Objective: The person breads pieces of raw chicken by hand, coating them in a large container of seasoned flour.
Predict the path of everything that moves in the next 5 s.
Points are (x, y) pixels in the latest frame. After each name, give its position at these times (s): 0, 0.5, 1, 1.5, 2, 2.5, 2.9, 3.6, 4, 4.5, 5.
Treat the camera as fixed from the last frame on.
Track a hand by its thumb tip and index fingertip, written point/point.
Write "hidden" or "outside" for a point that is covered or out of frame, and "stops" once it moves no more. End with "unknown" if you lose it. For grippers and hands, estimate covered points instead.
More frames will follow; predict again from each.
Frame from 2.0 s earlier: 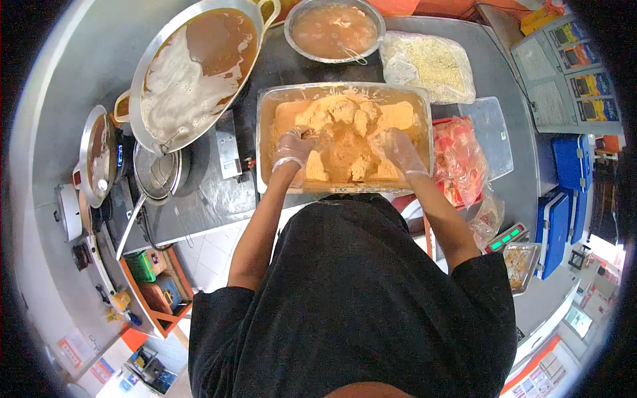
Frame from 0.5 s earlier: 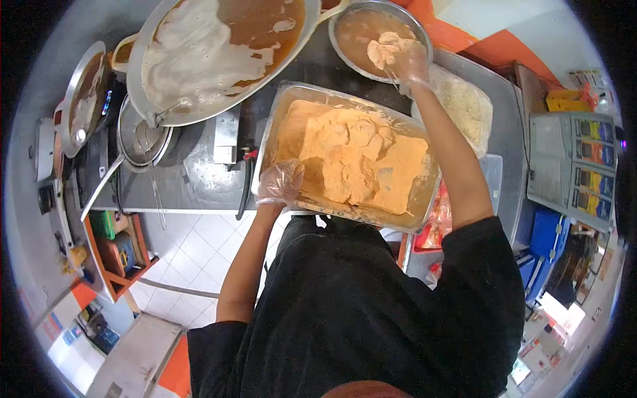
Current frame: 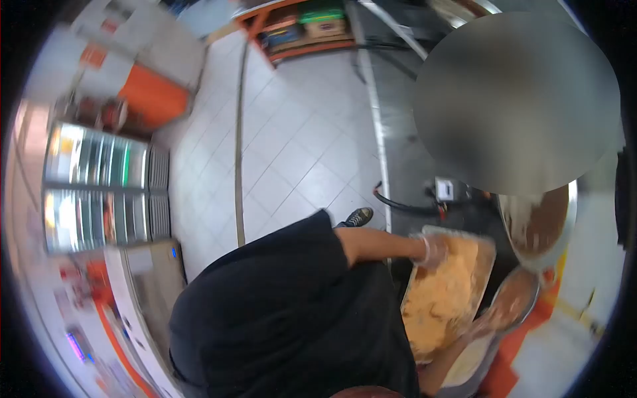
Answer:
handful of floured chicken pieces: hidden hidden hidden hidden hidden (424, 320) (423, 313) (442, 326) (452, 333) (495, 337) hidden
left hand: (434, 266)/(432, 259) (439, 263)/(442, 257) (430, 262)/(432, 259) (436, 267)/(436, 257) (433, 290)/(426, 278) (443, 284)/(441, 279) (438, 286)/(441, 277) (450, 289)/(455, 288) (450, 305)/(463, 299) (441, 272)/(448, 265) (427, 264)/(429, 254)
right hand: (485, 282)/(490, 283) (396, 268)/(401, 269) (410, 298)/(412, 301) (415, 311)/(413, 314) (426, 302)/(424, 302) (423, 319)/(422, 322) (426, 308)/(423, 315) (435, 329)/(444, 324) (442, 333)/(450, 334) (495, 343)/(497, 343) (494, 319)/(494, 319)

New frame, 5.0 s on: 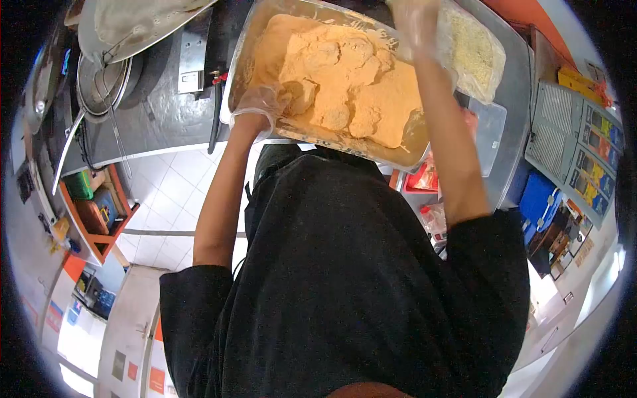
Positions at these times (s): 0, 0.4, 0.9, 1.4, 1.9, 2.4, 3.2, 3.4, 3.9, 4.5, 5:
handful of floured chicken pieces: hidden (360, 112) (376, 112) (357, 96) (411, 46) outside hidden hidden hidden hidden hidden
left hand: (283, 98)/(274, 90) (315, 97)/(305, 92) (318, 88)/(303, 75) (351, 93)/(342, 81) (286, 92)/(282, 79) (272, 93)/(269, 82) (332, 81)/(335, 56) (306, 96)/(306, 81) (300, 94)/(286, 83) (324, 97)/(311, 84) (348, 91)/(352, 74)
right hand: (391, 2)/outside (357, 118)/(365, 105) (380, 123)/(385, 109) (361, 106)/(367, 82) (410, 57)/(414, 45) outside (332, 117)/(341, 109) (361, 105)/(366, 96) (363, 113)/(369, 101) (360, 108)/(371, 100) (363, 100)/(370, 80)

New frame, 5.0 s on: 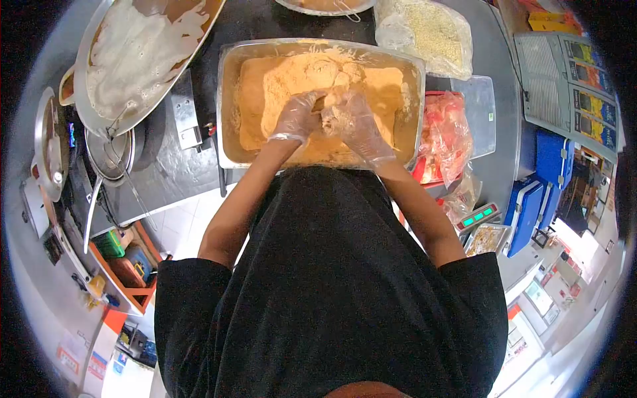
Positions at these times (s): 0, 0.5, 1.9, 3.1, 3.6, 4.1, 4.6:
handful of floured chicken pieces: (336, 111) (361, 31) hidden hidden hidden hidden hidden
handful of floured chicken pieces: hidden hidden hidden (359, 121) (333, 104) outside hidden
left hand: (322, 112)/(321, 96) (289, 111)/(274, 91) (319, 105)/(309, 103) (305, 121)/(301, 118) (320, 119)/(312, 105) (281, 124)/(273, 116) (303, 121)/(286, 111)
right hand: (333, 117)/(334, 98) (365, 32)/(366, 20) (349, 89)/(354, 68) (363, 124)/(357, 114) (340, 107)/(338, 92) outside (355, 96)/(358, 87)

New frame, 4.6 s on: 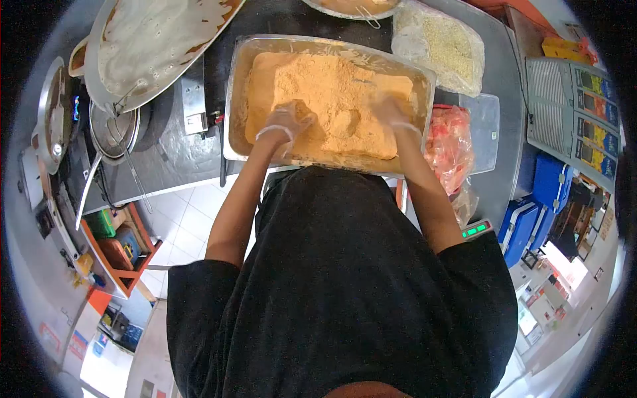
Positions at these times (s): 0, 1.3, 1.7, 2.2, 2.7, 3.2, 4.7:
handful of floured chicken pieces: hidden (379, 115) (375, 107) (379, 110) (386, 110) (372, 107) outside
left hand: (311, 120)/(295, 107) (356, 145)/(348, 131) (356, 134)/(357, 128) (324, 118)/(316, 114) (329, 110)/(320, 106) (341, 106)/(334, 101) (264, 126)/(254, 115)
right hand: (365, 100)/(369, 92) (394, 113)/(391, 108) (372, 110)/(376, 95) (383, 110)/(385, 109) (392, 111)/(392, 105) (375, 112)/(373, 109) outside

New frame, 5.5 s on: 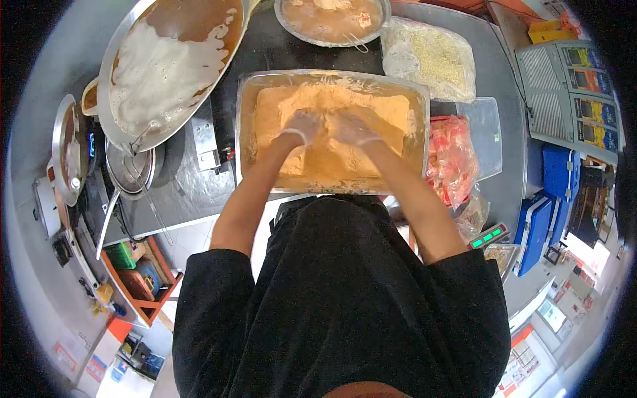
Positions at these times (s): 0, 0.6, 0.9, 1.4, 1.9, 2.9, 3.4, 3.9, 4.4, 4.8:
left hand: (317, 133)/(318, 113) (296, 124)/(292, 115) (280, 120)/(280, 113) (282, 174)/(277, 172) (308, 155)/(303, 153) (308, 127)/(294, 128) (296, 103)/(284, 110) (294, 135)/(280, 134) (300, 123)/(290, 121) (349, 127)/(347, 118)
right hand: (330, 129)/(329, 118) (377, 121)/(379, 106) (389, 126)/(389, 113) (372, 158)/(375, 146) (357, 150)/(360, 134) (367, 131)/(373, 126) (372, 103)/(377, 107) (378, 133)/(386, 128) (372, 140)/(378, 132) (351, 128)/(347, 124)

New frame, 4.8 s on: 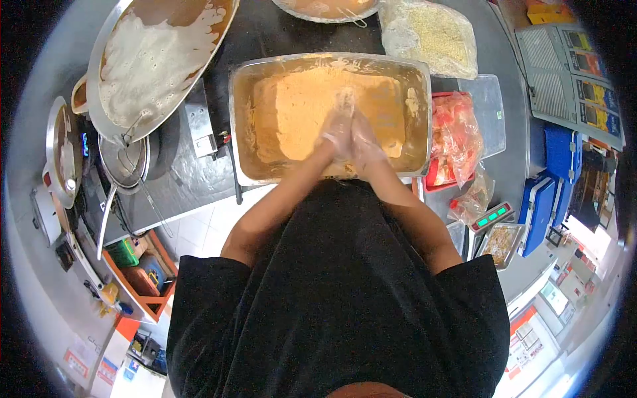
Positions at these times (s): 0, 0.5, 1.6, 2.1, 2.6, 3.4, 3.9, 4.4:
left hand: (350, 102)/(348, 94) (356, 79)/(372, 99) (298, 128)/(300, 107) (320, 153)/(319, 133) (312, 115)/(311, 94) (312, 110)/(308, 98) (308, 151)/(321, 138) (309, 153)/(309, 150)
right hand: (353, 103)/(348, 99) (372, 92)/(358, 93) (365, 121)/(362, 108) (339, 153)/(336, 129) (343, 113)/(346, 90) (361, 110)/(356, 95) (344, 146)/(337, 134) (353, 148)/(339, 134)

